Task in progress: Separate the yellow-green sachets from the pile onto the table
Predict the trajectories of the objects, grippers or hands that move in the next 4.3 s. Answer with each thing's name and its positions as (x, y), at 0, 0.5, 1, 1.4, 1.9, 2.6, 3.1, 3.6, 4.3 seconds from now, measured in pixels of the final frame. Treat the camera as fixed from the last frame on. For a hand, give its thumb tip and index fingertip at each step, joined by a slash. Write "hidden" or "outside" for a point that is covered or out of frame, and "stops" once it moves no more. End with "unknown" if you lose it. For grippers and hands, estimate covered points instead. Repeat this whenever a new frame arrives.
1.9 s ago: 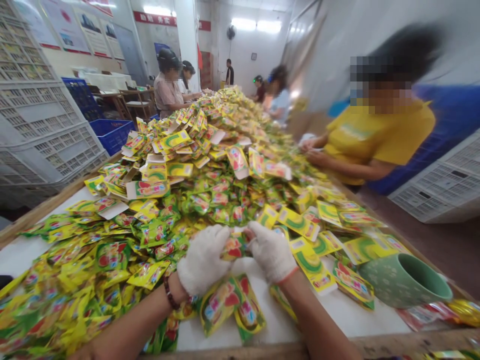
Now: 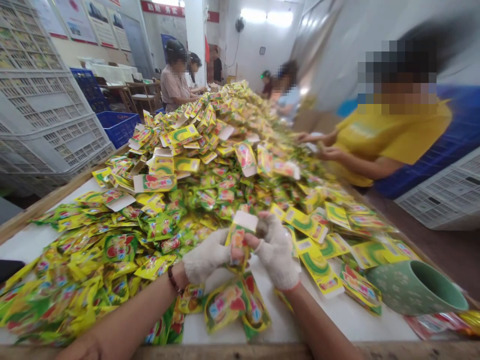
small yellow watermelon-print carton: (239, 243) (238, 248) (238, 246) (245, 252) (272, 301) stops
left hand: (246, 252)/(249, 237) (248, 260)/(241, 255) (250, 256)/(241, 256) (248, 246)/(239, 254) (212, 222)/(207, 222) (239, 232)/(228, 228) (238, 227)/(233, 225) (245, 235)/(241, 231) (159, 181)/(163, 183)
right hand: (247, 232)/(254, 216) (246, 232)/(237, 223) (250, 238)/(237, 222) (252, 234)/(241, 230) (242, 242)/(243, 237) (242, 235)/(246, 232) (247, 233)/(244, 226) (245, 234)/(245, 226) (240, 238)/(239, 236)

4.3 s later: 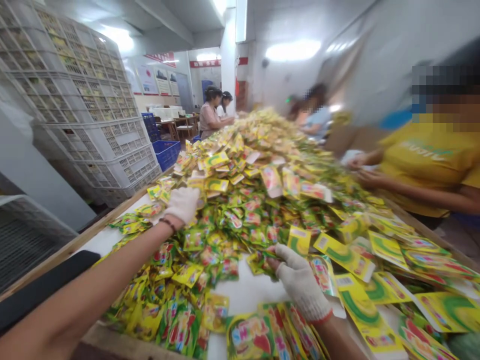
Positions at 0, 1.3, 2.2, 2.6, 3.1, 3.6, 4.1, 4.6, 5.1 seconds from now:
small yellow watermelon-print carton: (197, 190) (264, 263) (265, 263) (265, 259) (265, 260) (264, 267) (263, 264) (247, 240) (256, 251)
left hand: (197, 197)/(200, 199) (263, 266)/(262, 255) (266, 265)/(267, 254) (267, 251)/(261, 228) (271, 261)/(270, 245) (275, 276)/(269, 272) (277, 272)/(273, 272) (248, 223)/(257, 221) (261, 250)/(264, 240)
right hand: (266, 258)/(266, 256) (280, 257)/(272, 257) (263, 267)/(266, 275) (276, 246)/(278, 239) (277, 246)/(280, 234) (272, 249)/(262, 245) (274, 254)/(264, 242) (259, 263)/(255, 238) (288, 250)/(292, 226)

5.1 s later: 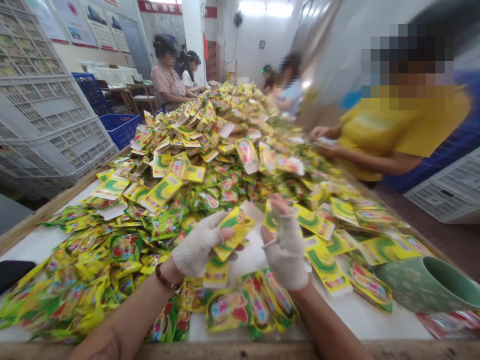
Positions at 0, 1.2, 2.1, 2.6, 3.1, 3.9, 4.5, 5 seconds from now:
small yellow watermelon-print carton: (233, 232) (223, 245) (226, 242) (225, 244) (250, 229) (268, 299) stops
small yellow watermelon-print carton: (217, 271) (217, 271) (217, 271) (217, 271) (217, 271) (220, 250) (224, 267) (224, 267)
left hand: (238, 230)/(241, 219) (232, 224)/(239, 225) (232, 226)/(237, 226) (230, 227)/(235, 226) (226, 213)/(231, 224) (217, 255)/(227, 243) (236, 213)/(234, 211) (227, 209)/(228, 209)
right hand: (265, 226)/(269, 202) (253, 251)/(232, 248) (249, 250)/(229, 243) (248, 247)/(235, 240) (258, 235)/(253, 230) (240, 240)/(247, 235) (244, 243)/(243, 238) (246, 238)/(238, 231)

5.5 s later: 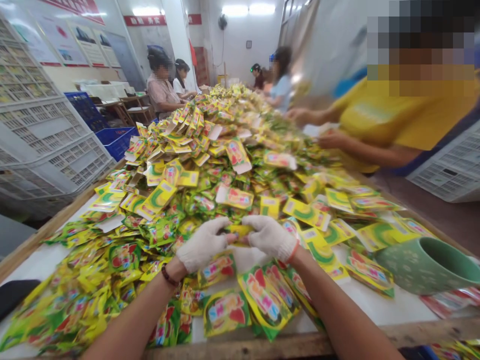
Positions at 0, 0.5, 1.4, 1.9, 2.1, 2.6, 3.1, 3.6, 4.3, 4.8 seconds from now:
small yellow watermelon-print carton: (217, 270) (222, 267) (234, 233) (228, 232) (231, 237) (228, 237) (226, 235) (230, 238) (228, 244) (228, 252)
yellow-green sachets: (239, 233) (245, 223) (246, 226) (240, 227) hidden hidden hidden hidden hidden hidden
left hand: (236, 233)/(235, 234) (223, 268)/(225, 247) (227, 239)/(231, 225) (217, 240)/(226, 225) (220, 241)/(230, 225) (233, 237)/(233, 227) (232, 231)/(228, 217) (242, 252)/(244, 246) (241, 258)/(236, 256) (224, 229)/(218, 238)
right hand: (243, 238)/(239, 232) (239, 228)/(235, 217) (245, 229)/(239, 220) (242, 228)/(243, 231) (243, 229)/(243, 234) (231, 238)/(238, 242) (235, 223)/(238, 224) (236, 223)/(239, 205) (236, 224)/(227, 219) (236, 233)/(231, 235)

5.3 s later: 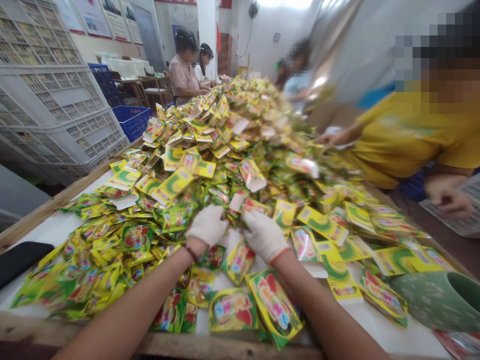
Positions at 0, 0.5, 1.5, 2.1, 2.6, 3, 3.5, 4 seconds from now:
small yellow watermelon-print carton: hidden hidden hidden hidden hidden hidden (207, 192) (228, 221)
yellow-green sachets: hidden (226, 219) (248, 225) (249, 236) (246, 227) (248, 231) (251, 231) (258, 230)
left hand: (227, 219)/(222, 219) (226, 213)/(223, 222) (245, 231)/(244, 218) (252, 237)/(248, 229) (249, 221)/(244, 219) (238, 219)/(238, 217) (210, 196)/(190, 168) (231, 229)/(226, 190)
right hand: (244, 228)/(243, 223) (266, 214)/(262, 216) (258, 220)/(261, 228) (261, 227)/(261, 232) (257, 221)/(259, 229) (249, 223)/(246, 221) (250, 222)/(249, 223) (257, 217)/(255, 222)

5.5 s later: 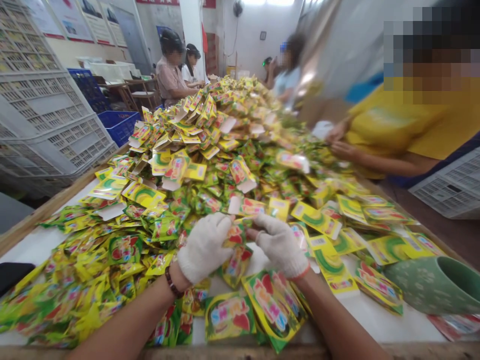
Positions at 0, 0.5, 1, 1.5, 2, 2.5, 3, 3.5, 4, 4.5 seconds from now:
small yellow watermelon-print carton: (235, 235) (239, 235) (238, 242) (240, 242) (240, 239) (235, 234) (231, 267) stops
yellow-green sachets: hidden hidden hidden hidden hidden hidden (213, 230) (210, 216) (232, 222) (232, 234)
left hand: (230, 244)/(232, 223) (240, 236)/(243, 226) (238, 229)/(236, 220) (249, 252)/(248, 254) (251, 253)/(248, 248) (242, 238)/(237, 244) (212, 232)/(209, 230) (215, 213)/(213, 211) (223, 220)/(224, 220) (235, 236)/(230, 225)
right hand: (247, 231)/(244, 229) (242, 234)/(244, 237) (245, 228)/(247, 229) (249, 228)/(243, 210) (247, 223)/(241, 218) (244, 232)/(235, 220) (238, 233)/(235, 234) (232, 221)/(231, 205) (245, 221)/(248, 224) (239, 231)/(237, 222)

